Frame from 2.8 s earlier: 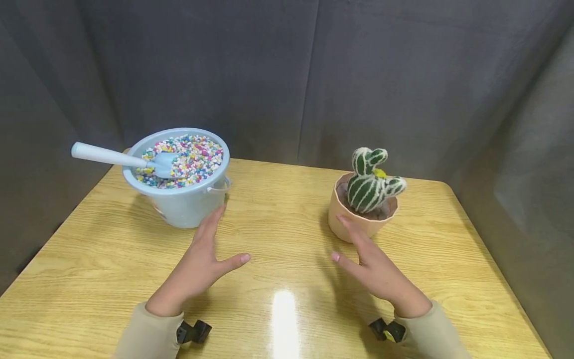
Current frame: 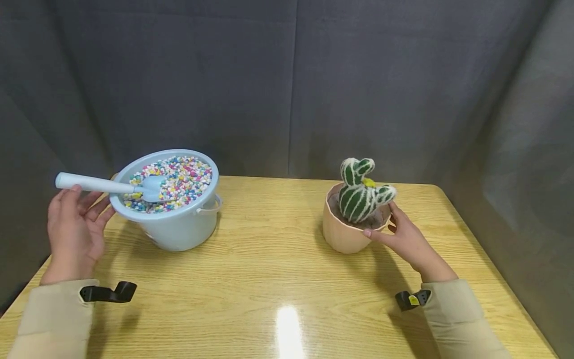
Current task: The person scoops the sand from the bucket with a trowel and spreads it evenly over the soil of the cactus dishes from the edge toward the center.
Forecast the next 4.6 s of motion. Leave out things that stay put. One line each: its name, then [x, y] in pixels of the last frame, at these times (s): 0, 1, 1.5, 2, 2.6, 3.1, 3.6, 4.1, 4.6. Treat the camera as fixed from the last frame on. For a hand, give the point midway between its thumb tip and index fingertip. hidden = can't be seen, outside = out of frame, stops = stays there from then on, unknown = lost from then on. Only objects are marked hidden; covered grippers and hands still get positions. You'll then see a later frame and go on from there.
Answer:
light blue plastic trowel: hidden [116, 185] [115, 187] [119, 188] hidden hidden [143, 180] [182, 178] [218, 177]

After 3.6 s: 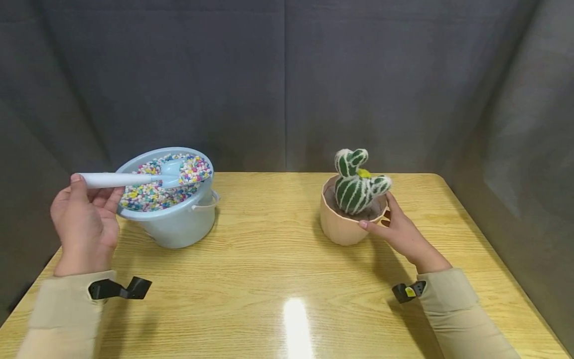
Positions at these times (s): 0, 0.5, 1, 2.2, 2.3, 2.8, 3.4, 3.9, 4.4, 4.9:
light blue plastic trowel: [137, 179] [175, 176] [210, 174] [260, 185] [264, 186] [280, 188] [287, 188] stops
left hand: [96, 174] [127, 169] [166, 167] [220, 171] [225, 172] [241, 173] [250, 171] [252, 170] [254, 171] [256, 168]

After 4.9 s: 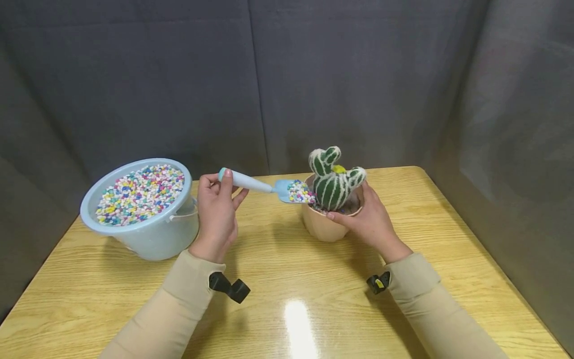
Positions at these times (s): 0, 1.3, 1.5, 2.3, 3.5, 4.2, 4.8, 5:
left hand: [233, 173] [237, 170] [239, 170] [245, 172] [248, 171] stops

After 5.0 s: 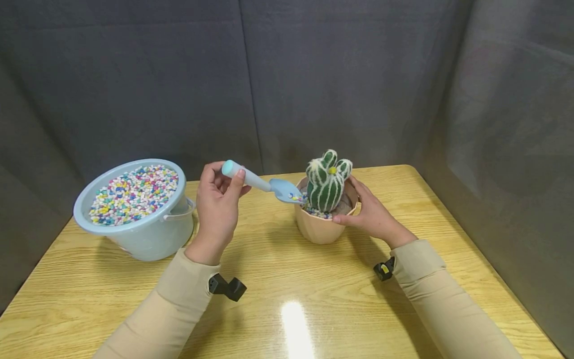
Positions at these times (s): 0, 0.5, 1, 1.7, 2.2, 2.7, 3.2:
left hand: [245, 170] [244, 171] [243, 172] [244, 172] [253, 170] [256, 170] [246, 170]

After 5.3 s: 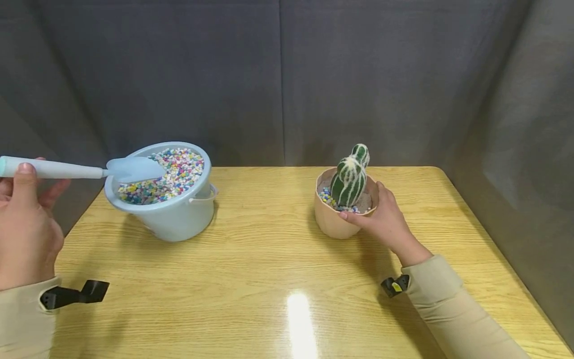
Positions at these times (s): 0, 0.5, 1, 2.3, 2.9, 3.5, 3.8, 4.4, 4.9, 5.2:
light blue plastic trowel: [87, 173] hidden hidden [132, 182] [112, 181] [110, 179] [113, 176] [117, 174] [119, 178] [126, 179]

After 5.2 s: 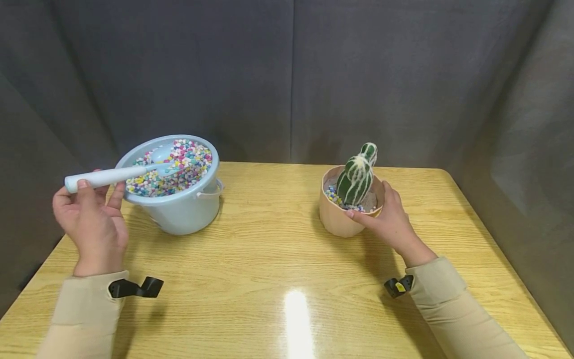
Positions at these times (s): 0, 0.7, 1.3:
light blue plastic trowel: [135, 172] [163, 166] [193, 164]
left hand: [93, 178] [121, 166] [153, 163]

